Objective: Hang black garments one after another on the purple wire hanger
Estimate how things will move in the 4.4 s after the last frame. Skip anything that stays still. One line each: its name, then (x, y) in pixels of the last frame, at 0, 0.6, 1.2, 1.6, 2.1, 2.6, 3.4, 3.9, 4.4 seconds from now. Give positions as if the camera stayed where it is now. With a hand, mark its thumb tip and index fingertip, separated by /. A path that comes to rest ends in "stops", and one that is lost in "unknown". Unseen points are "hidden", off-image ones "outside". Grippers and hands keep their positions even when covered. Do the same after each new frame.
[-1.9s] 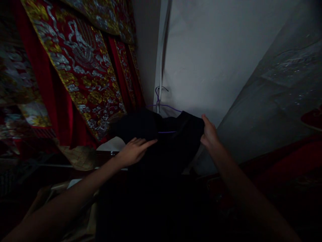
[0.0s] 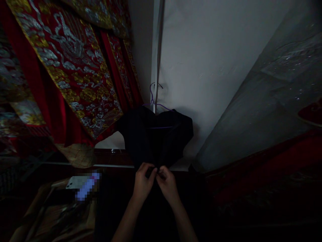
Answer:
black short-sleeved garment: (157, 160) (157, 159) (157, 154) (155, 154) (159, 152) (158, 148) (161, 156) (157, 156) (145, 171)
left hand: (155, 168)/(156, 168) (151, 146)/(152, 150) (154, 120)/(155, 122) (151, 123)/(150, 126) (153, 156)/(156, 157) (161, 160)/(162, 162) (158, 125)/(152, 115) (134, 116)/(135, 115) unknown
right hand: (156, 173)/(158, 175) (155, 175)/(159, 176) (162, 145)/(159, 139) (156, 122)/(156, 124) (193, 105)/(193, 111) (166, 137)/(167, 135) (187, 123)/(183, 126) (177, 133)/(175, 135) (163, 138)/(163, 138)

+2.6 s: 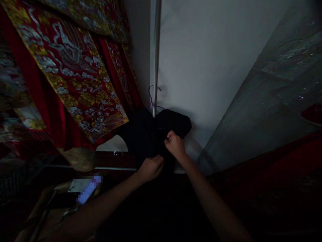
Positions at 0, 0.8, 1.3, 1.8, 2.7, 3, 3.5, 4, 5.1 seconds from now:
black short-sleeved garment: (157, 151) (160, 159) (157, 159) (144, 175) (152, 188) (149, 179) (147, 170) (149, 173) (160, 163)
left hand: (161, 164)/(162, 165) (157, 128)/(150, 117) (133, 119)/(134, 118) unknown
right hand: (166, 139)/(167, 138) (186, 125)/(183, 128) (177, 136)/(174, 137) (162, 141)/(162, 141) (151, 167)/(155, 168) (165, 137)/(161, 138) (159, 125)/(159, 125) (165, 131)/(164, 133) (181, 124)/(184, 118)

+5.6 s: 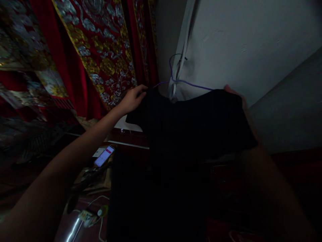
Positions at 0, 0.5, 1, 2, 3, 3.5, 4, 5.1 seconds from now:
black short-sleeved garment: (179, 145) (170, 142) (167, 141) (170, 142) (166, 143) (162, 144) (162, 143) (171, 146)
purple wire hanger: (174, 92) (170, 91) (142, 98) (195, 99) (185, 94) stops
left hand: (146, 93)/(149, 90) (143, 92)/(146, 93) (145, 85)/(142, 95) (136, 117)/(145, 130) (151, 153)/(152, 150) unknown

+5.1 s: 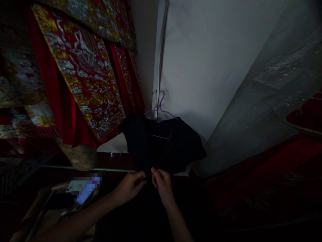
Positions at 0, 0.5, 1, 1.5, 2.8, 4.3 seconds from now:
black short-sleeved garment: (158, 165) (158, 164) (156, 164) (156, 163) (156, 160) (153, 171)
left hand: (146, 182)/(146, 184) (144, 184)/(148, 185) (143, 185)/(148, 186) (145, 184)/(149, 185) (152, 159)/(155, 155) (135, 150)/(137, 152)
right hand: (152, 167)/(154, 180) (149, 170)/(152, 178) (148, 169)/(151, 175) (151, 167)/(150, 177) (167, 125)/(166, 133) (163, 163)/(164, 172)

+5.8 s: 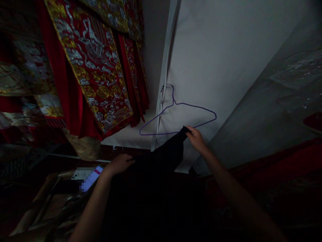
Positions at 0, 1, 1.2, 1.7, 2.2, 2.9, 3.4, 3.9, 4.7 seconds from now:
black short-sleeved garment: (158, 171) (157, 167) (157, 167) (162, 168) (158, 169) (169, 156) (166, 154) (167, 154) (166, 177)
purple wire hanger: (176, 117) (176, 117) (176, 117) (176, 117) (174, 119) (169, 113) (164, 113) (165, 113) (147, 128)
left hand: (136, 160)/(131, 162) (129, 130)/(130, 130) (131, 133)/(131, 129) (135, 132)/(137, 133) (148, 119)/(153, 117) (144, 116)/(148, 115) (147, 113)/(146, 111) (139, 115)/(139, 114) (156, 126)/(162, 126)
right hand: (185, 132)/(182, 131) (186, 129)/(183, 129) (185, 129)/(182, 128) (191, 131)/(187, 128) (181, 135)/(177, 133) (212, 123)/(211, 120) unknown

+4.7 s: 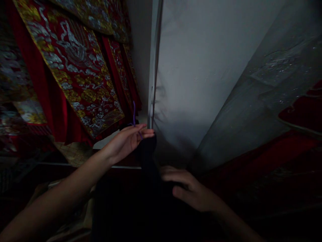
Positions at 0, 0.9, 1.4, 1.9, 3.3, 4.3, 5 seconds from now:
black short-sleeved garment: (153, 178) (145, 150) (160, 161) (151, 150) (156, 160) (156, 160) (157, 157)
purple wire hanger: (137, 130) (145, 100) (159, 115) (144, 104) (153, 115) stops
left hand: (143, 128)/(150, 127) (122, 127)/(123, 119) (150, 150)/(153, 146) (146, 143)/(144, 147) (155, 168)/(159, 169) (156, 166)/(155, 170) (153, 140)/(153, 141)
right hand: (176, 187)/(158, 176) (184, 107)/(183, 108) (199, 121)/(198, 122) (184, 106)/(182, 107) (154, 172)/(156, 167) (156, 170)/(157, 171) (156, 169)/(159, 172)

